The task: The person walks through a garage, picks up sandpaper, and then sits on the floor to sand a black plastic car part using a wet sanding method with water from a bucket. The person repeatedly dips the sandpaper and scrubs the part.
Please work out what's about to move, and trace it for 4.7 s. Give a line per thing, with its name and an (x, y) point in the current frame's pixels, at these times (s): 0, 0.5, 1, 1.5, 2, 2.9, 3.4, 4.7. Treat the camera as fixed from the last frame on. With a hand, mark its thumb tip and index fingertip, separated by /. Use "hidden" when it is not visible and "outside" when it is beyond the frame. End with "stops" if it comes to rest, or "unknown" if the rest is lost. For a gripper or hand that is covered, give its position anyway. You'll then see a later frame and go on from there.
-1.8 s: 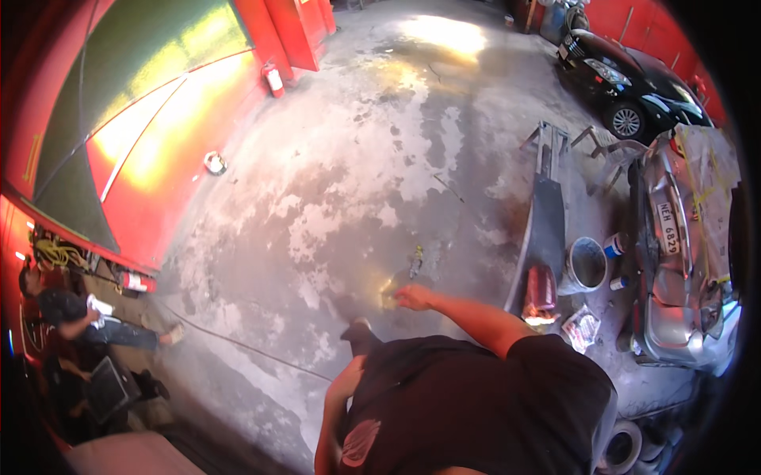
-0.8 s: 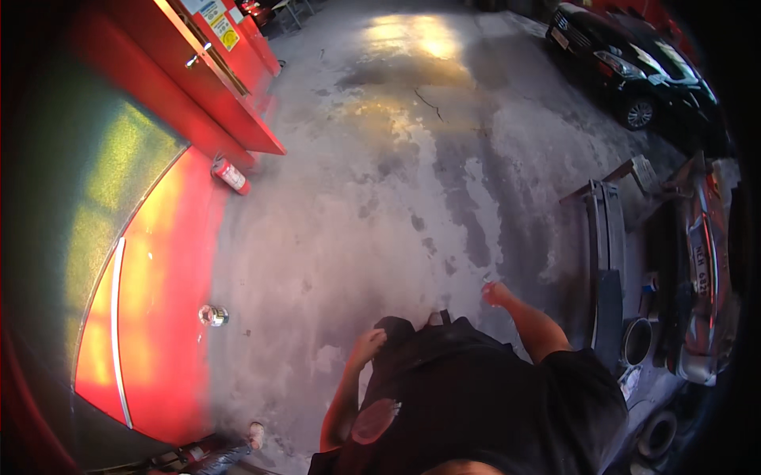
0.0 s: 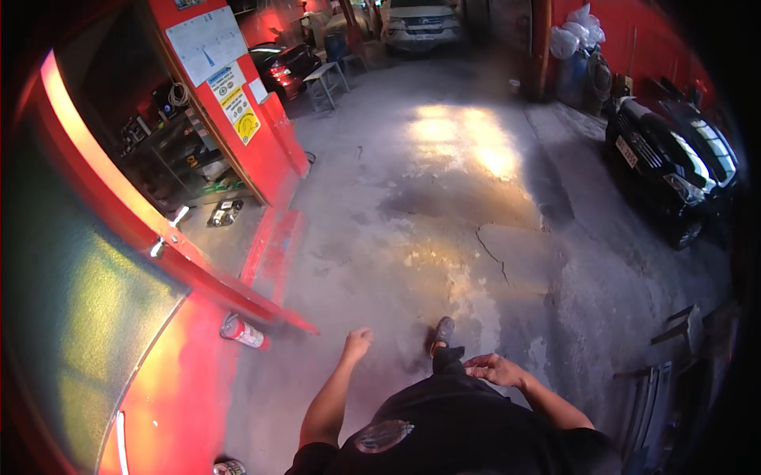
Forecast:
left hand: (370, 331)/(372, 333) (367, 326)/(368, 332) (346, 159)/(347, 164) (363, 104)/(365, 109) (350, 95)/(350, 98) (340, 97)/(341, 99) (334, 70)/(335, 71) (318, 60)/(318, 62)
right hand: (469, 372)/(464, 368) (451, 202)/(449, 214) (427, 164)/(428, 170) (390, 98)/(392, 101) (383, 101)/(384, 102) (376, 69)/(376, 70) (376, 70)/(376, 71) (331, 42)/(331, 43)

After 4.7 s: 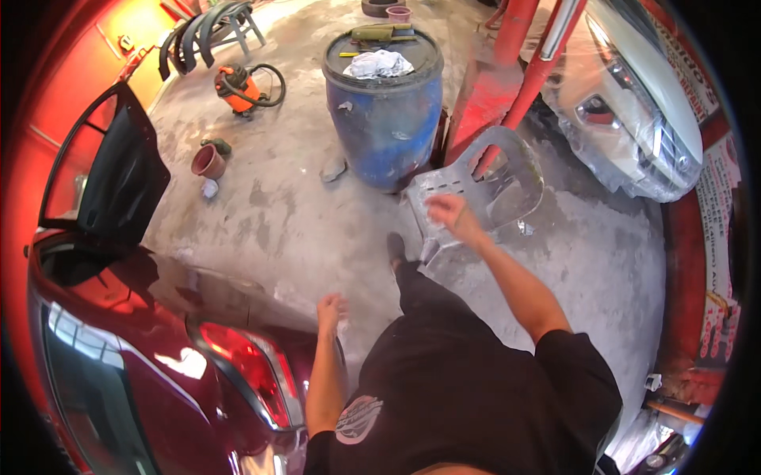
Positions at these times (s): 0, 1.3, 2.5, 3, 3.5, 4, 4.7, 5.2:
olive-green sandpaper sheet: (372, 34) (367, 12) (352, 25) (355, 28) (378, 43) (253, 25) hidden hidden
left hand: (339, 299)/(340, 296) (378, 56)/(385, 59) (348, 68)/(347, 67) (352, 76)/(350, 75) (358, 81)/(363, 81) (235, 45)/(252, 38) (142, 60)/(153, 49) (212, 136)/(215, 139)
right hand: (433, 212)/(428, 204) (401, 64)/(400, 55) (392, 69)/(393, 68) (400, 73)/(404, 69) (421, 79)/(424, 68) (298, 65)/(294, 61) (227, 70)/(226, 70) (199, 73)/(198, 75)

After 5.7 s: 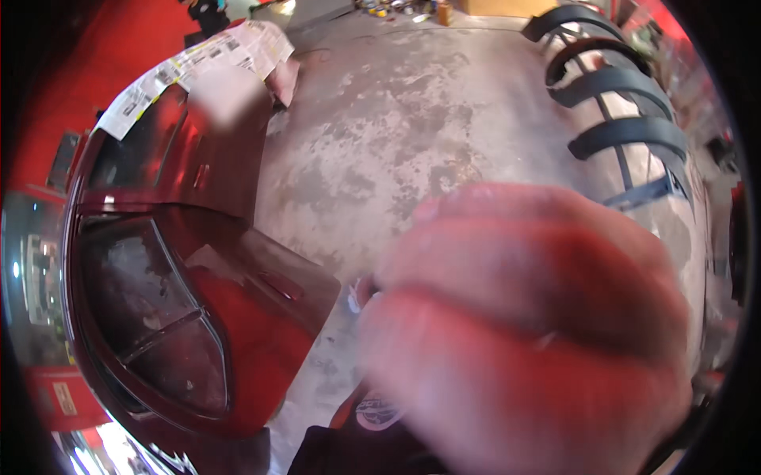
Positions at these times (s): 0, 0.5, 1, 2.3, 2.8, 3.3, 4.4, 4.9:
left hand: (386, 334)/(389, 340) (419, 247)/(420, 249) (397, 173)/(396, 179) (344, 45)/(345, 50) (327, 19)/(328, 20) (341, 15)/(340, 19) (327, 6)/(327, 9) (328, 4)/(329, 6)
right hand: (372, 363)/(337, 363) outside (442, 87)/(438, 87) (398, 4)/(397, 7) (401, 4)/(400, 6) outside outside outside

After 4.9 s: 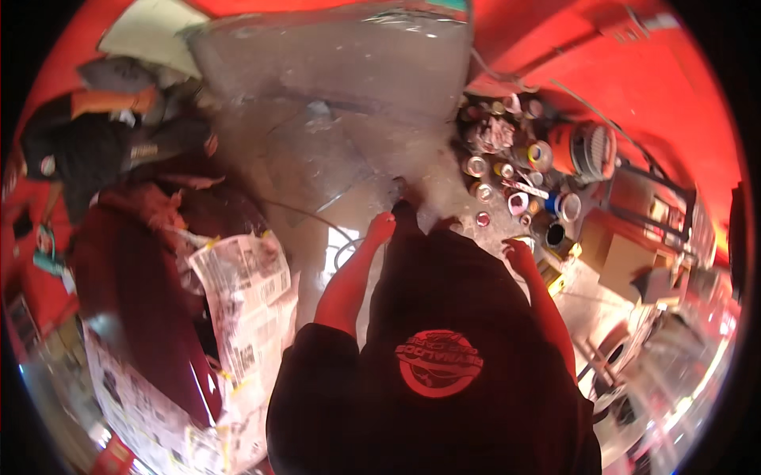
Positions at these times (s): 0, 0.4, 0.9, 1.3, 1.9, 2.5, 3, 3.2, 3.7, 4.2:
left hand: (393, 219)/(392, 222) (398, 213)/(396, 214) (405, 231)/(405, 224) (412, 226)/(409, 221) (407, 217)/(405, 214) (431, 225)/(429, 218) (446, 214)/(443, 206) (465, 227)/(463, 221) (525, 314)/(523, 307) (566, 305)/(564, 299)
right hand: (508, 250)/(503, 241) (489, 299)/(490, 292) (473, 296)/(472, 287) (473, 285)/(470, 278) (470, 280)/(467, 276) (470, 287)/(468, 283) (452, 330)/(450, 325) (444, 331)/(443, 327) (490, 366)/(493, 362) (528, 372)/(530, 368)

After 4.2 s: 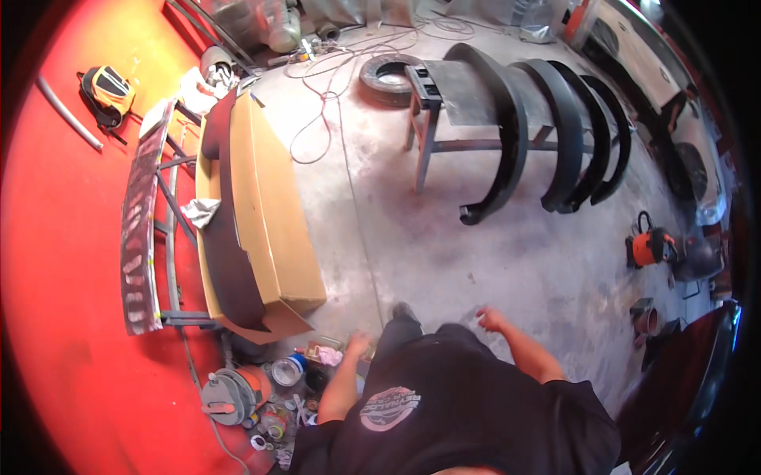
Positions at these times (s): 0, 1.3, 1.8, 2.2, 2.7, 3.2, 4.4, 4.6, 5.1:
curled yellow sandpaper sheet: hidden hidden (213, 165) (213, 165) (224, 188) (224, 138) (250, 45) (267, 45) (302, 39)
left hand: (366, 337)/(363, 334) (286, 86)/(286, 93) (259, 90)/(257, 94) (240, 129)/(240, 136) (232, 184)/(225, 192) (230, 145)/(231, 149) (264, 50)/(266, 52) (283, 51)/(287, 53) (311, 49)/(315, 51)
right hand: (476, 326)/(472, 318) (344, 73)/(344, 75) (298, 53)/(296, 56) (258, 69)/(256, 72) (252, 78)/(251, 80) (251, 83)/(249, 85) (241, 59)/(241, 67) (252, 57)/(254, 65) (284, 69)/(283, 82)

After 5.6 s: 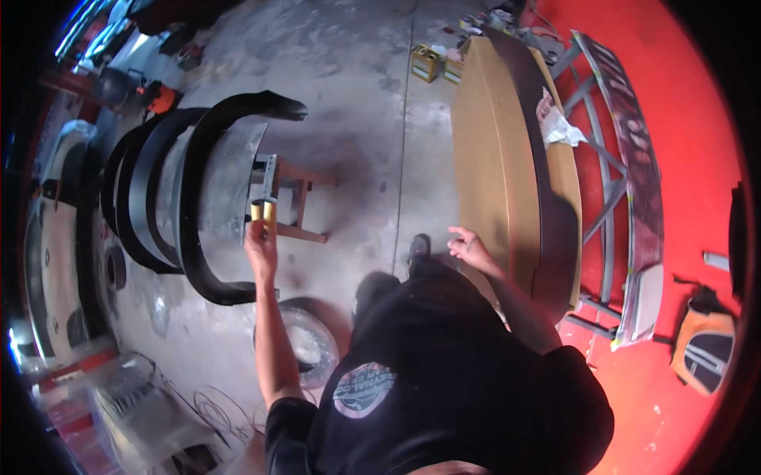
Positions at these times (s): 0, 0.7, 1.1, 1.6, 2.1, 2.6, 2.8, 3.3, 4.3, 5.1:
curled yellow sandpaper sheet: (263, 215) (232, 183) (217, 197) (221, 193) (221, 193) hidden hidden hidden hidden hidden
left hand: (269, 229)/(265, 225) (235, 202)/(234, 200) (236, 177)/(231, 174) (331, 96)/(332, 98) (289, 66)/(291, 69) (228, 45)/(230, 47) (230, 49)/(232, 51) (198, 88)/(201, 87) (147, 84)/(148, 84) (125, 107)/(126, 108)
right hand: (448, 243)/(448, 228) (434, 170)/(431, 166) (421, 120)/(420, 120) (398, 59)/(400, 63) (320, 43)/(321, 48) (295, 19)/(296, 21) (280, 23)/(282, 25) (211, 33)/(213, 35) (172, 48)/(173, 49) (162, 51)/(164, 53)

